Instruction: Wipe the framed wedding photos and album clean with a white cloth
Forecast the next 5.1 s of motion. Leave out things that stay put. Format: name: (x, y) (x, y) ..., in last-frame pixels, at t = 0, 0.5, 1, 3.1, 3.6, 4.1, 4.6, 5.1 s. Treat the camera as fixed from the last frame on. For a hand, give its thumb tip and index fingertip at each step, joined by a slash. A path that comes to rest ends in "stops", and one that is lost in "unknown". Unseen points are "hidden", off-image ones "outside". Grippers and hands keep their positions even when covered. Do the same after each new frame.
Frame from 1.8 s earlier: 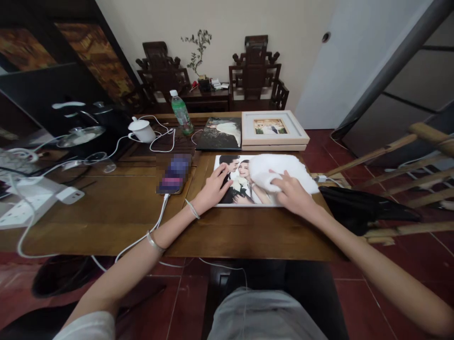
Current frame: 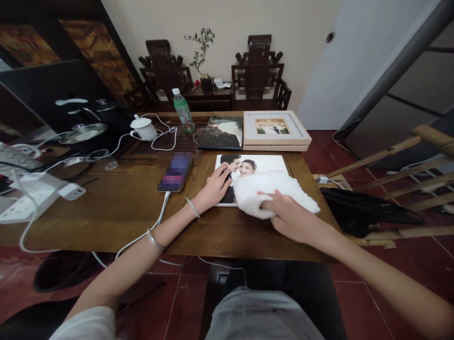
fluffy white cloth: (274, 194) (263, 154) (273, 205) (237, 155) (285, 162) (292, 202) (283, 156) (296, 192)
right hand: (277, 214)/(257, 215) (259, 164)/(248, 166) (270, 231)/(251, 226) (232, 162)/(221, 163) (283, 174)/(268, 171) (300, 231)/(278, 227) (285, 164)/(274, 165) (302, 218)/(283, 215)

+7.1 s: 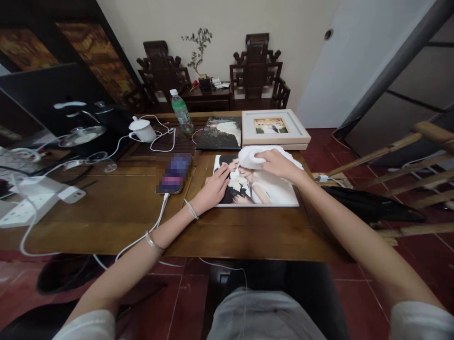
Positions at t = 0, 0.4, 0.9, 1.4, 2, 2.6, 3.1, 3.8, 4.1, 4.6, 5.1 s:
fluffy white cloth: (268, 158) (269, 163) (273, 206) (257, 155) (270, 206) (261, 164) (253, 203) (264, 161) (233, 155) (281, 156) (295, 206)
left hand: (229, 180)/(233, 168) (229, 180)/(234, 168) (230, 180)/(234, 168) (229, 180)/(234, 167) (229, 180)/(234, 168) (230, 176)/(233, 167) (222, 167)/(226, 159) (233, 180)/(237, 169) stops
right hand: (265, 164)/(255, 168) (263, 175)/(252, 175) (276, 233)/(254, 229) (250, 162)/(240, 163) (270, 235)/(249, 232) (252, 174)/(241, 170) (263, 229)/(245, 236) (257, 172)/(247, 172) (230, 162)/(222, 163) (284, 162)/(273, 163) (305, 237)/(283, 233)

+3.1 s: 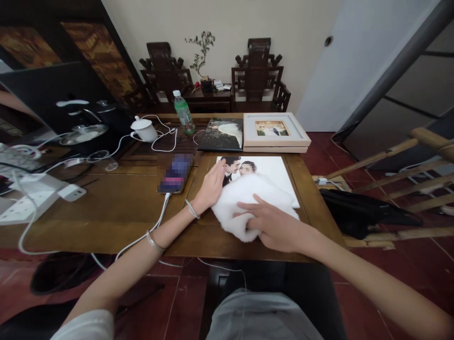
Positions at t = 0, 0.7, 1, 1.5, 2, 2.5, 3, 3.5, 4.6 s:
fluffy white cloth: (254, 204) (265, 163) (235, 156) (282, 158) (295, 207) (279, 164) (282, 173) (285, 204) (273, 191)
left hand: (224, 168)/(227, 161) (234, 182)/(238, 170) stops
right hand: (264, 230)/(246, 237) (258, 173)/(248, 174) (232, 163)/(224, 164) (285, 164)/(274, 165) (305, 238)/(283, 234) (281, 173)/(270, 175) (287, 187)/(274, 188) (290, 229)/(269, 226) (272, 211)/(254, 209)

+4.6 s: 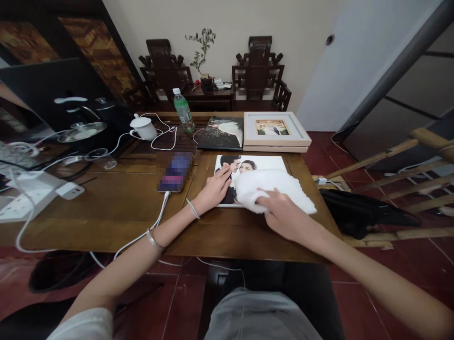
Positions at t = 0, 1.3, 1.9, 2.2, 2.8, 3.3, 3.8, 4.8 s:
fluffy white cloth: (273, 191) (268, 182) (264, 173) (251, 164) (277, 193) (247, 157) (270, 157) (286, 171)
left hand: (231, 180)/(236, 169) (231, 179)/(236, 167) (231, 177)/(237, 166) (225, 166)/(229, 158) (236, 181)/(238, 168) (235, 182)/(239, 172) (235, 181)/(240, 172) (235, 181)/(236, 170)
right hand: (272, 211)/(254, 208) (265, 200)/(250, 197) (260, 187)/(246, 188) (245, 175)/(232, 173) (287, 212)/(271, 217) (238, 160)/(232, 164) (269, 161)/(259, 164) (289, 182)/(279, 185)

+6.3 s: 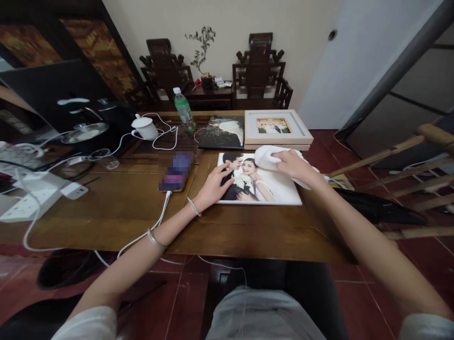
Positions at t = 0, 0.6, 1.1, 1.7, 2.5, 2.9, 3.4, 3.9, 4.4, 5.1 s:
fluffy white cloth: (283, 160) (292, 194) (281, 157) (292, 193) (280, 157) (288, 189) (273, 176) (261, 164) (270, 201) (246, 180)
left hand: (234, 179)/(237, 169) (238, 182)/(238, 167) (236, 180)/(234, 165) (233, 179)/(233, 164) (231, 178)/(233, 164) (231, 178)/(233, 164) (231, 178)/(234, 164) (230, 177)/(232, 164) (230, 178)/(233, 164) (222, 163)/(225, 155)
right hand: (281, 164)/(269, 166) (296, 217)/(276, 213) (280, 168)/(268, 167) (295, 215)/(276, 211) (277, 167)/(264, 164) (290, 215)/(273, 210) (271, 189)/(258, 192) (252, 173)/(242, 171) (274, 228)/(254, 226) (244, 202)/(229, 203)

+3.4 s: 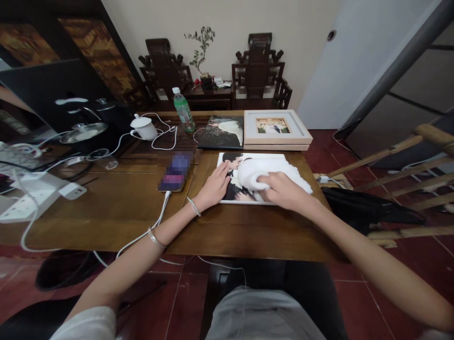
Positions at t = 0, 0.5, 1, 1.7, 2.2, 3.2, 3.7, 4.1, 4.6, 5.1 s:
fluffy white cloth: (272, 176) (260, 164) (270, 201) (246, 180) (285, 183) (264, 156) (294, 186) (288, 183) (283, 161) (295, 211)
left hand: (230, 178)/(233, 164) (229, 177)/(232, 164) (229, 178)/(233, 164) (221, 163)/(225, 155) (234, 179)/(236, 165) stops
right hand: (270, 189)/(258, 192) (252, 173)/(241, 170) (273, 227)/(253, 226) (244, 202)/(228, 203) (290, 200)/(274, 201) (260, 162)/(251, 165) (294, 211)/(280, 208) (292, 205)/(275, 203) (282, 177)/(268, 172) (307, 242)/(287, 242)

